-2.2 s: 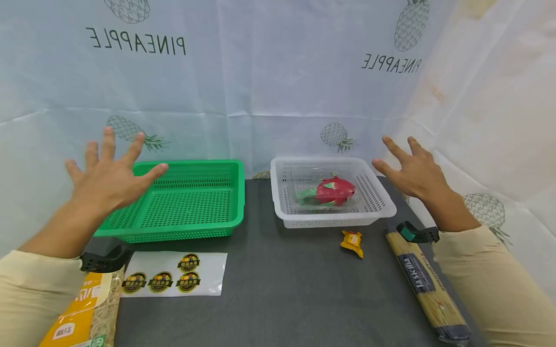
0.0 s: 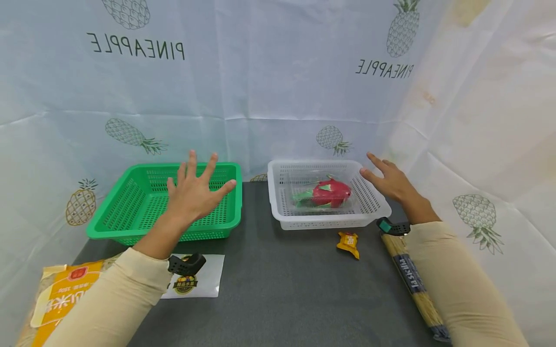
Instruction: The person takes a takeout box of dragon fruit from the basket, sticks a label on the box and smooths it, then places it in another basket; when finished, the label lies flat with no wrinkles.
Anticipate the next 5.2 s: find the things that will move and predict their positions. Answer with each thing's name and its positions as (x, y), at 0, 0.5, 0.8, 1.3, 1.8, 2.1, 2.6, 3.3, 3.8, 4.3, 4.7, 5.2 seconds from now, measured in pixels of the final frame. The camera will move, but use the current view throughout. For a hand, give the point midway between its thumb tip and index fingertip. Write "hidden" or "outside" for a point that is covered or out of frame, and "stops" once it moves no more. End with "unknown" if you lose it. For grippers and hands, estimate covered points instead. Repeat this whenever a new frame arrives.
left hand: (221, 166) (235, 172) unknown

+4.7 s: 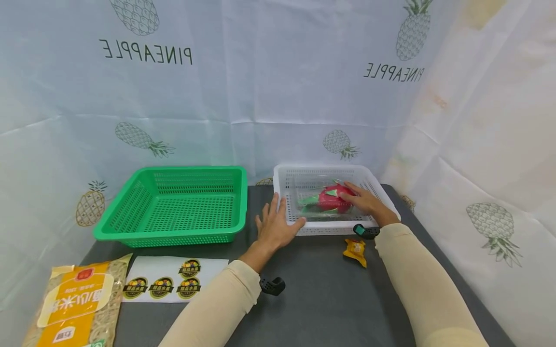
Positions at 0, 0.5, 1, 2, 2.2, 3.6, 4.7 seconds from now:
clear plastic takeout box with dragon fruit: (324, 197) (320, 196) (316, 195) (315, 191) (315, 190) (327, 183) (323, 182)
right hand: (344, 189) (339, 187) (337, 185) (346, 179) (347, 180) (363, 176) (361, 173)

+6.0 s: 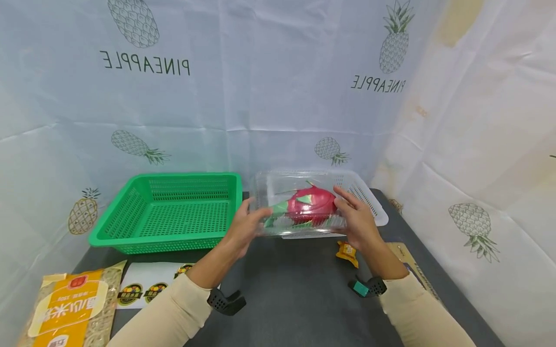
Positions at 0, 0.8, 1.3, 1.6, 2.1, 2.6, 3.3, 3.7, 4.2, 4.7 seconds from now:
clear plastic takeout box with dragon fruit: (300, 203) (291, 227) (289, 247) (289, 256) (285, 271) (283, 281) (281, 288) stops
left hand: (262, 204) (252, 229) (251, 252) (251, 262) (248, 276) (248, 288) (246, 293) (244, 295) stops
right hand: (337, 193) (334, 218) (335, 240) (335, 250) (331, 265) (328, 275) (323, 281) (322, 283) (321, 283) (327, 266)

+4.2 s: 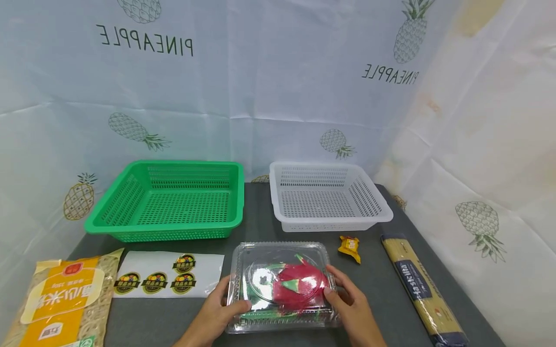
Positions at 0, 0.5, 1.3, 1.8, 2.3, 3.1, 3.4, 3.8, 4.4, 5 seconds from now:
left hand: (244, 291) (243, 292) (243, 291) (243, 291) (243, 291) (244, 290) (243, 289) (229, 284) (213, 272) (201, 261)
right hand: (325, 278) (332, 261) (325, 248) (319, 246) (310, 245) (307, 251) stops

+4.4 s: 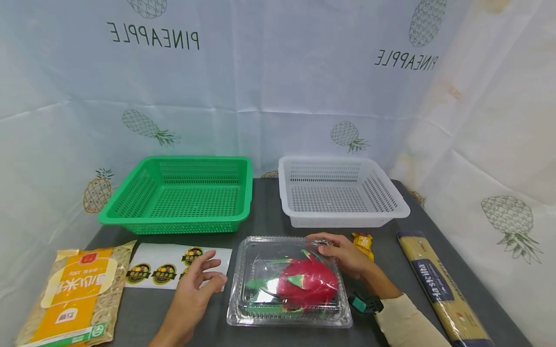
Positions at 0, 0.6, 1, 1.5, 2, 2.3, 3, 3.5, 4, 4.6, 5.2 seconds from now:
left hand: (218, 265) (206, 254) (194, 248) (181, 243) (181, 243) (184, 247) (190, 257) (195, 261) (196, 263) stops

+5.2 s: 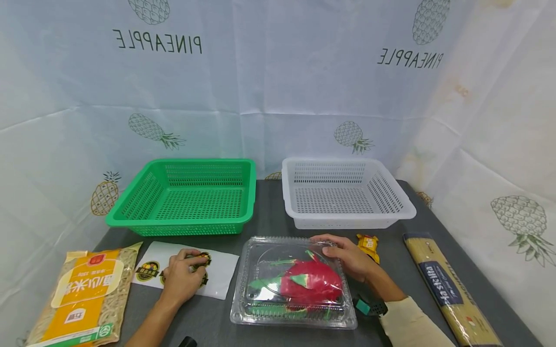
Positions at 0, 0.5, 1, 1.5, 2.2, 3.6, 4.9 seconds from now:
round black and gold label sticker: (202, 259) (202, 260) (203, 260) (204, 261) (203, 261) (196, 252) (218, 248)
left hand: (202, 267) (203, 268) (204, 267) (205, 268) (204, 263) (198, 256) (216, 249)

